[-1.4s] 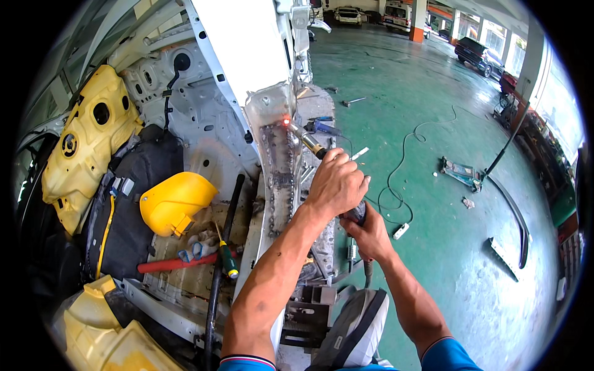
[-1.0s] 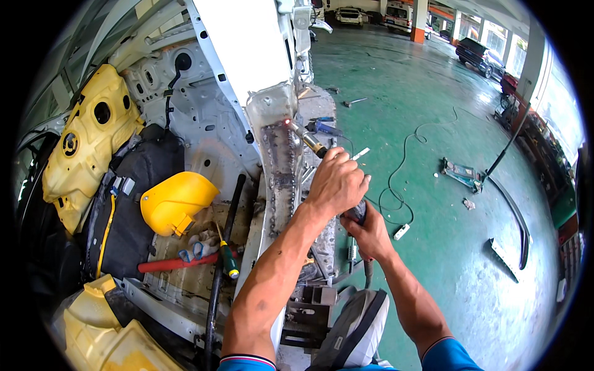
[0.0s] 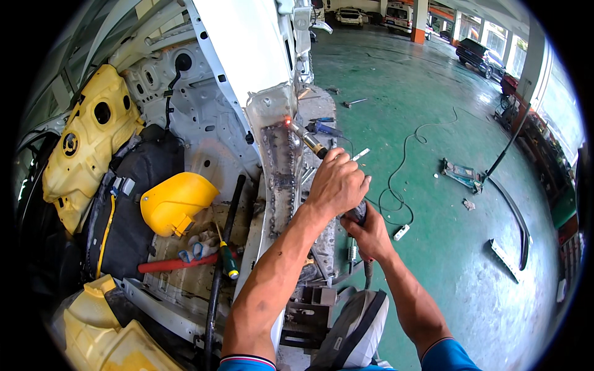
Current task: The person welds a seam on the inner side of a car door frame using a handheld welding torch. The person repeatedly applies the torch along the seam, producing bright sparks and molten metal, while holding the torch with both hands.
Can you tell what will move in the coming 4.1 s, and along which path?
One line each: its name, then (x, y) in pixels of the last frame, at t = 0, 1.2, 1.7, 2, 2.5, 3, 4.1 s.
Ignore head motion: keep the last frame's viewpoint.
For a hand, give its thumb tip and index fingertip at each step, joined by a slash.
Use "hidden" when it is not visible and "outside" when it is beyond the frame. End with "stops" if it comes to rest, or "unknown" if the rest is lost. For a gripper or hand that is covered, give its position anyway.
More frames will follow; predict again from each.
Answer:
welding torch with brass nozzle: (323, 153) (322, 154) (326, 157) (328, 167) (324, 167) (323, 154) (321, 153)
left hand: (368, 178)/(354, 181) (367, 179)/(354, 182) (371, 183)/(357, 186) (373, 192)/(359, 195) (369, 190)/(356, 194) (370, 176)/(355, 181) (367, 174)/(354, 180)
right hand: (342, 221)/(352, 215) (342, 221)/(352, 215) (344, 225)/(353, 218) (347, 232)/(357, 224) (344, 232)/(355, 223) (347, 222)/(359, 213) (346, 220)/(357, 211)

